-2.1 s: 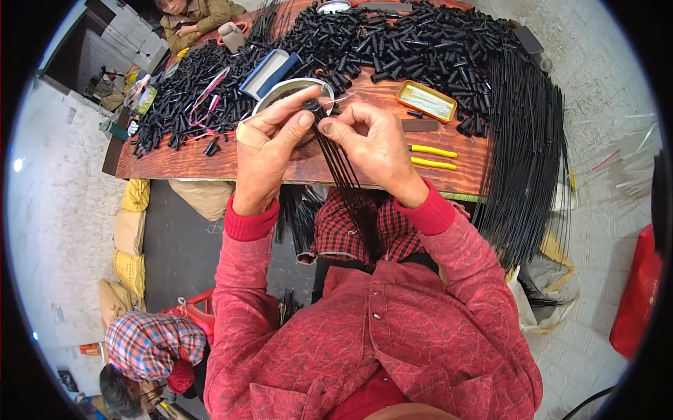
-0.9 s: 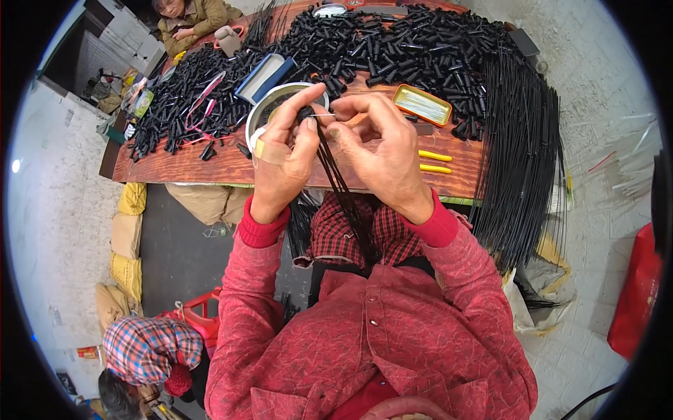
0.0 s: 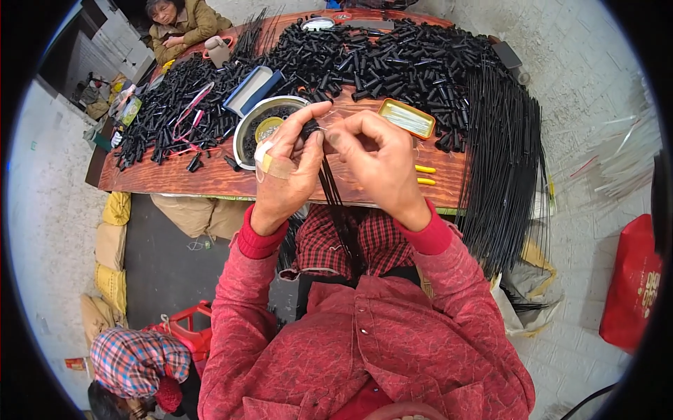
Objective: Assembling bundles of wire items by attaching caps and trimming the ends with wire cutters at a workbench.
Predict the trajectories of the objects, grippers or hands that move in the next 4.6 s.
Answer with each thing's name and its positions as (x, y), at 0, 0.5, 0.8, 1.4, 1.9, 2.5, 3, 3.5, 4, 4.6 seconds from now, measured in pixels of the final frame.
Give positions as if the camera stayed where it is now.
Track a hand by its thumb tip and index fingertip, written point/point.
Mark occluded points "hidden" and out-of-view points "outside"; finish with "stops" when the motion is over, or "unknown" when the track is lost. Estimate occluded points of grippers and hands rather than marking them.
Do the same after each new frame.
bundle of black wire ribs with cap: (334, 199) (334, 200) (336, 201) (319, 205) (316, 202) (326, 203) (329, 210) (331, 209) (326, 206) (325, 207)
yellow-handled wire cutters: (423, 174) (423, 174) (423, 174) (390, 166) (393, 174) (372, 153) (368, 116) (372, 121) (375, 147) (371, 139)
left hand: (318, 135)/(322, 106) (321, 131)/(323, 99) (319, 136)/(315, 98) (277, 135)/(289, 124) (277, 136)/(302, 130) (302, 129)/(318, 103) (317, 136)/(326, 111) (323, 136)/(333, 112) (312, 135)/(331, 117) (309, 135)/(328, 112)
right hand: (332, 140)/(334, 135) (342, 124)/(337, 116) (341, 124)/(330, 128) (393, 164)/(398, 148) (400, 186)/(406, 175) (385, 170)/(389, 155) (396, 124)/(388, 106) (405, 127)/(407, 113) (384, 174)/(400, 159) (398, 174)/(403, 124)

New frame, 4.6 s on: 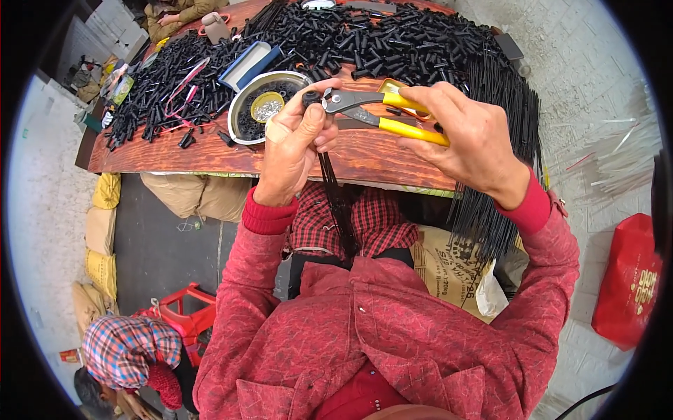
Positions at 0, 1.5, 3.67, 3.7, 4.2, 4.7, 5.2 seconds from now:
bundle of black wire ribs with cap: (330, 180) (336, 180) (294, 186) (291, 188) (260, 184) (247, 193) (255, 182)
yellow-handled wire cutters: (382, 111) (387, 131) (410, 107) (402, 109) (270, 100) (265, 112) (271, 80)
left hand: (318, 103)/(336, 83) (321, 106)/(344, 84) (214, 134)/(241, 104) (212, 136)/(238, 106) (194, 150)/(214, 123) (204, 154)/(223, 138) (212, 140)/(231, 120)
right hand: (407, 149)/(414, 100) (395, 142)/(389, 155) (398, 123)/(398, 118) (395, 123)/(395, 117) (287, 100)/(288, 97) (279, 109)/(285, 108) (264, 94)/(271, 97)

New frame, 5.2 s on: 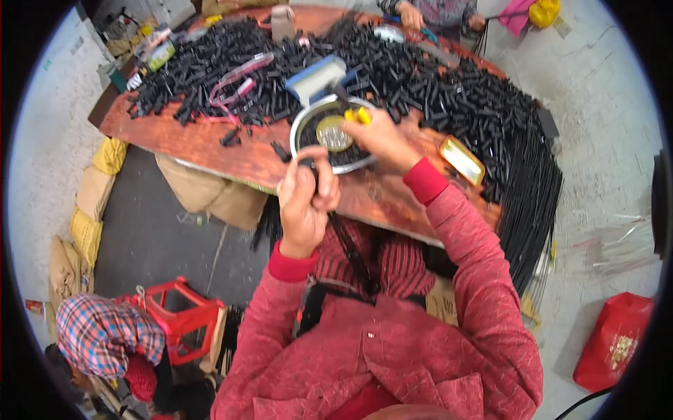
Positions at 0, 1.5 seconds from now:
bundle of black wire ribs with cap: (342, 231) (396, 243)
yellow-handled wire cutters: (353, 110) (427, 159)
left hand: (300, 169)/(322, 150) (401, 174)/(397, 169)
right hand: (341, 122)/(344, 127) (412, 175)/(419, 172)

